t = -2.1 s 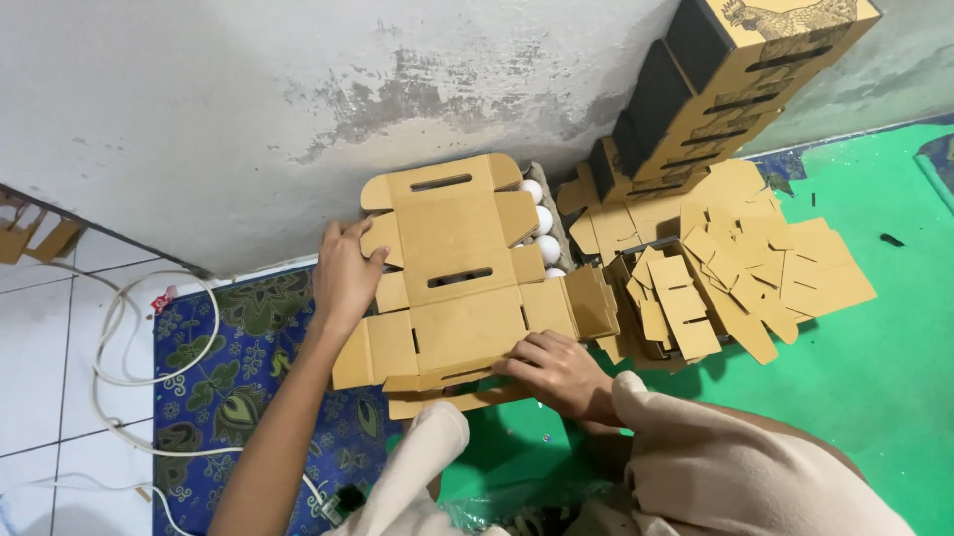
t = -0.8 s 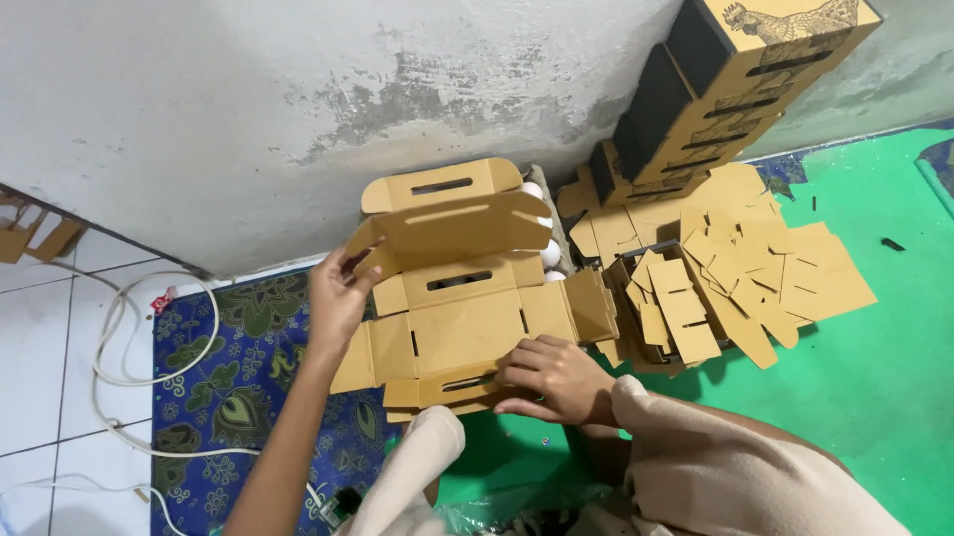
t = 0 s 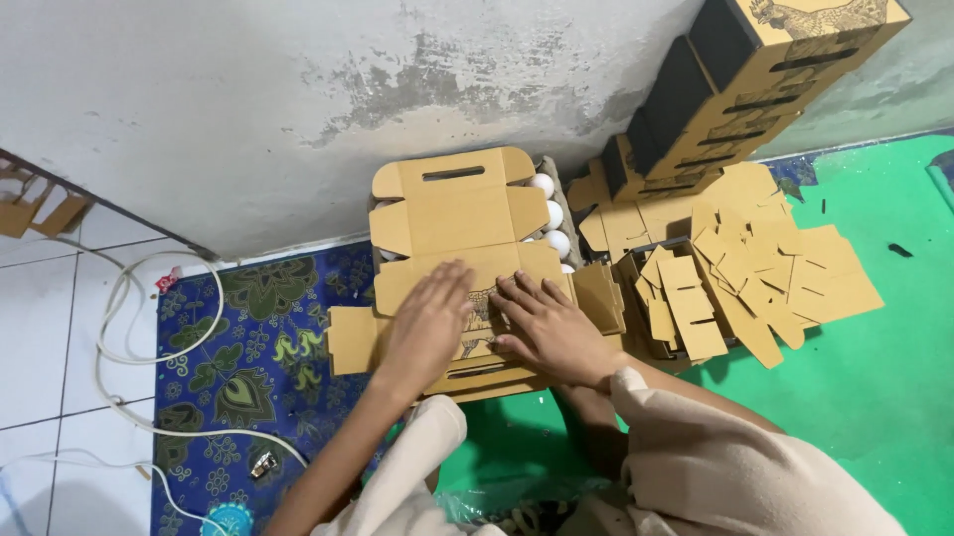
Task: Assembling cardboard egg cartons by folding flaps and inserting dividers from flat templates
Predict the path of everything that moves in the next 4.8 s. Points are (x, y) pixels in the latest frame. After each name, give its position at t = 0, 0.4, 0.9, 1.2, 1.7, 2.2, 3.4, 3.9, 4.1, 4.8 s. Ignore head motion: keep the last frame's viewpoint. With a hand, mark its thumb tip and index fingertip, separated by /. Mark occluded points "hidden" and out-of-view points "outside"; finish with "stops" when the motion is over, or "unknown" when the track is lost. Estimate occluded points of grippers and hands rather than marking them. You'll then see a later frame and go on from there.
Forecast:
left hand: (468, 301)/(475, 273) (439, 299)/(415, 263) (472, 300)/(452, 258) (426, 303)/(390, 270) (447, 297)/(430, 258) (482, 335)/(484, 291) (489, 300)/(489, 264) (385, 302)/(368, 272) (367, 329)/(364, 301) (360, 349)/(359, 323)
right hand: (496, 341)/(492, 298) (498, 335)/(489, 294) (498, 334)/(488, 294) (501, 334)/(490, 294) (494, 336)/(491, 291) (493, 364)/(491, 293) (492, 357)/(495, 298) (488, 357)/(489, 298) (497, 328)/(493, 308) (497, 363)/(482, 324)

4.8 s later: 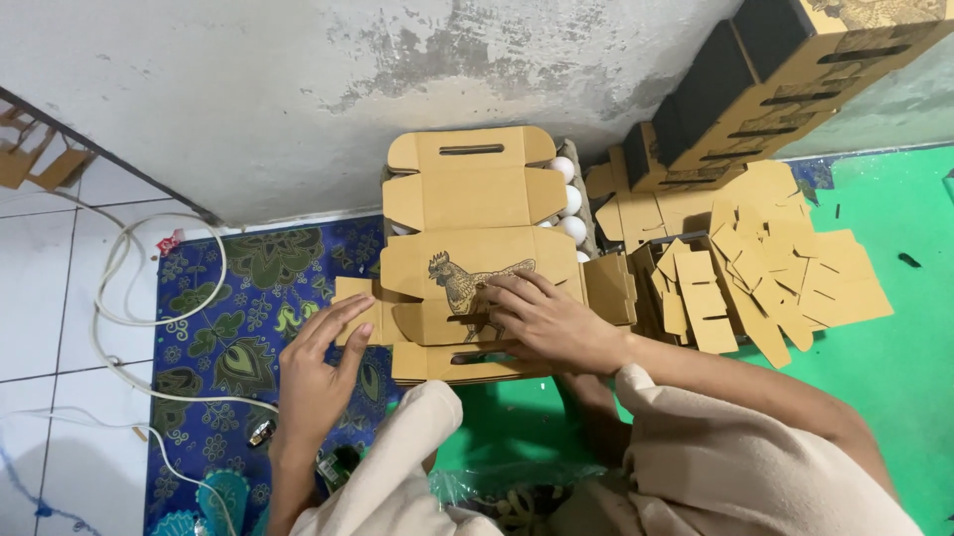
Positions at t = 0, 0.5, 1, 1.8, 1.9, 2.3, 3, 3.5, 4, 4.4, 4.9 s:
brown cardboard egg carton template with rooster print: (480, 293) (480, 267) (479, 264) (479, 227) (477, 218) (474, 213) (477, 219) stops
left hand: (370, 327)/(369, 301) (376, 387)/(421, 351) (416, 401)/(423, 350) (412, 290)/(415, 254) (440, 272)/(456, 246) (462, 265)/(459, 213) (458, 268)/(429, 219) (487, 295)/(461, 240) (524, 316)/(488, 256) (481, 305)/(438, 257) (482, 304)/(439, 259)
right hand: (507, 349)/(494, 309) (586, 163)/(571, 151) (534, 394)/(520, 337) (537, 201)/(534, 194) (534, 178)/(529, 171) (485, 248)/(474, 202) (481, 270)/(480, 211) (484, 270)/(480, 213) (488, 270)/(480, 215) (510, 267)/(531, 212) (488, 293)/(506, 237)

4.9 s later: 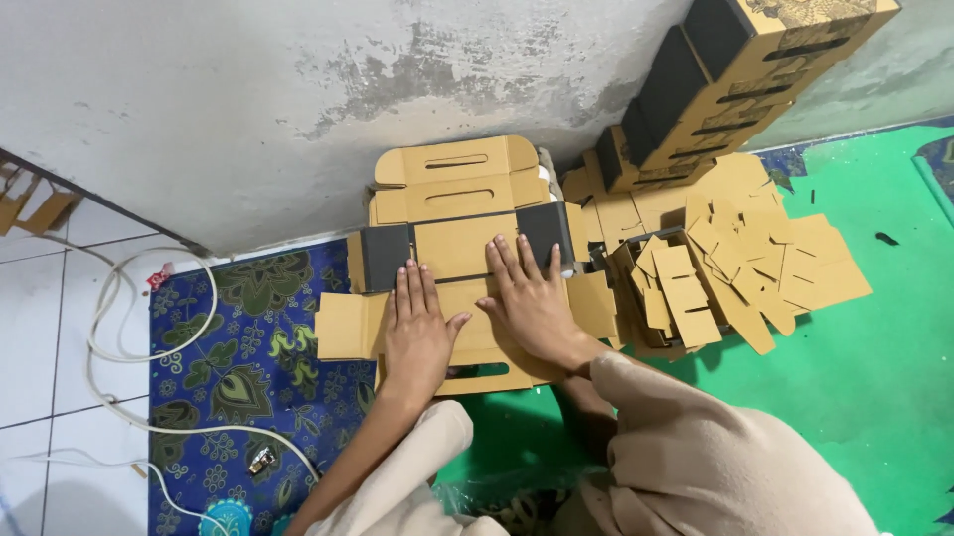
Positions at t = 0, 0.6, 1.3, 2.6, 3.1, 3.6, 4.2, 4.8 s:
right hand: (475, 301)/(489, 246) (478, 296)/(477, 248) (486, 286)/(482, 244) (461, 311)/(454, 260) (463, 312)/(462, 261) (480, 291)/(483, 239) (455, 314)/(456, 255) (470, 309)/(464, 259)

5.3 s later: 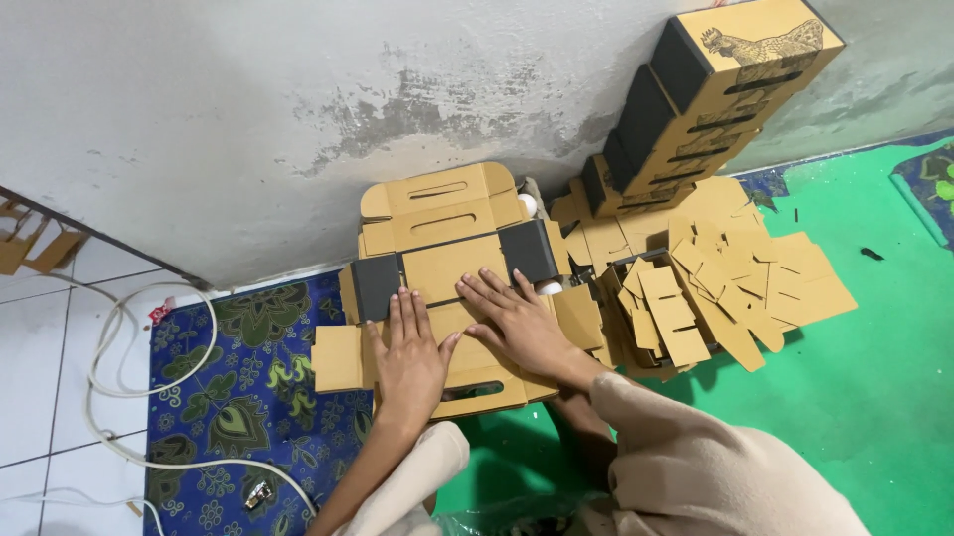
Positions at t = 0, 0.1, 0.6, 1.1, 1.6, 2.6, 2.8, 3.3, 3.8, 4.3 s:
brown cardboard egg carton template with rooster print: (450, 250) (450, 250) (450, 251) (451, 249) (452, 262) (458, 294) (458, 294) (458, 280) (460, 291) (461, 288)
left hand: (459, 333)/(418, 296) (459, 332)/(418, 296) (458, 332)/(417, 296) (452, 330)/(416, 296) (373, 316)/(338, 276) (346, 354)/(309, 319) (344, 356)/(319, 318) (332, 351)/(302, 317) (358, 329)/(359, 305) (380, 264)/(365, 262)
right hand: (466, 332)/(458, 285) (467, 332)/(458, 285) (465, 330)/(458, 285) (502, 291)/(509, 246) (529, 275)/(543, 248) (558, 306)/(563, 289) (570, 306)/(578, 263) (600, 294)/(590, 285) (577, 294)/(578, 281) (553, 238)/(551, 218)

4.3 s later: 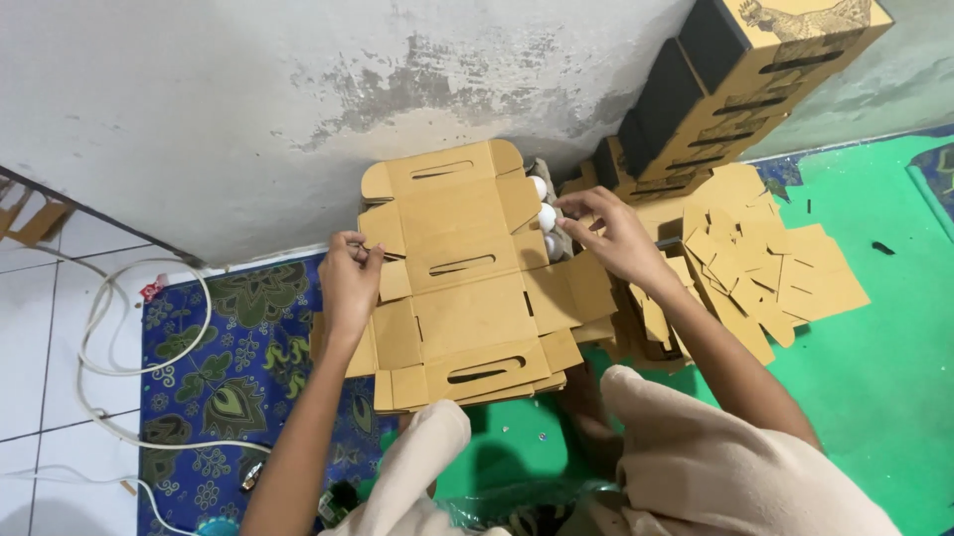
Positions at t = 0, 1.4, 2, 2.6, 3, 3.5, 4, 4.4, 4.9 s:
brown cardboard egg carton template with rooster print: (464, 275) (457, 265) (467, 253) (465, 246) (466, 250) stops
left hand: (380, 250)/(364, 247) (359, 262)/(348, 244) (362, 271)/(348, 241) (384, 256)/(370, 223) (404, 254)/(401, 227) (400, 258)/(413, 236) (391, 277)/(410, 264) (382, 291)/(407, 279) (326, 290)/(330, 271)
right hand: (561, 226)/(559, 204) (549, 203)/(553, 171) (556, 192)/(566, 173) (476, 350)/(466, 313) (439, 373)/(433, 348) (425, 381)/(392, 357) (419, 343)/(406, 318) (419, 329)/(416, 296) (418, 327)/(416, 296)

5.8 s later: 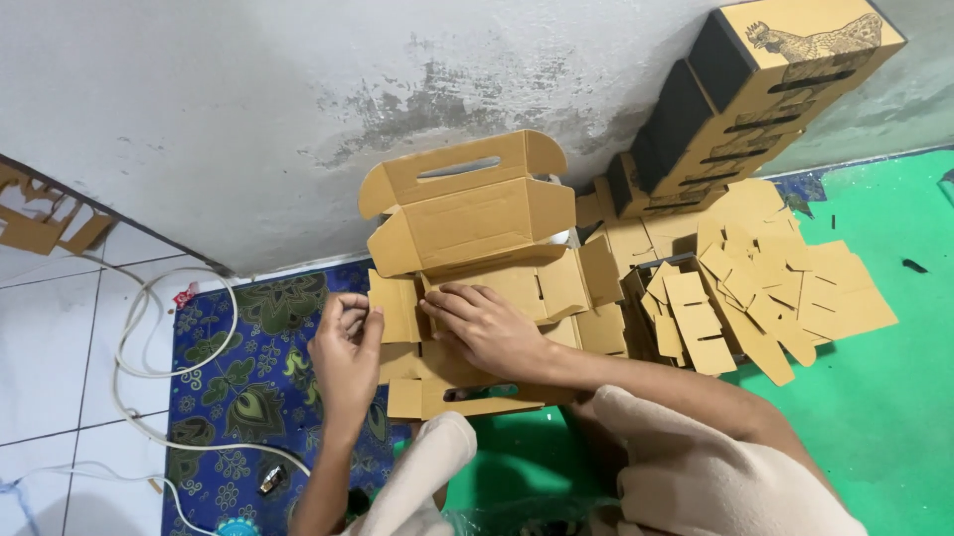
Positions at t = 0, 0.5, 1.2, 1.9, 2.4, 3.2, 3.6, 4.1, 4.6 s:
left hand: (374, 312)/(370, 306) (378, 314)/(384, 269) (426, 304)/(400, 242) (441, 291)/(420, 278) (457, 285)/(417, 276) (439, 295)/(418, 252) (429, 296)/(420, 264) (436, 300)/(423, 269) (429, 304)/(416, 269)
right hand: (433, 334)/(426, 305) (436, 334)/(428, 304) (442, 332)/(438, 309) (453, 334)/(453, 292) (460, 330)/(459, 263) (438, 335)/(429, 289) (438, 333)/(427, 286) (443, 334)/(435, 288) (442, 334)/(434, 291)

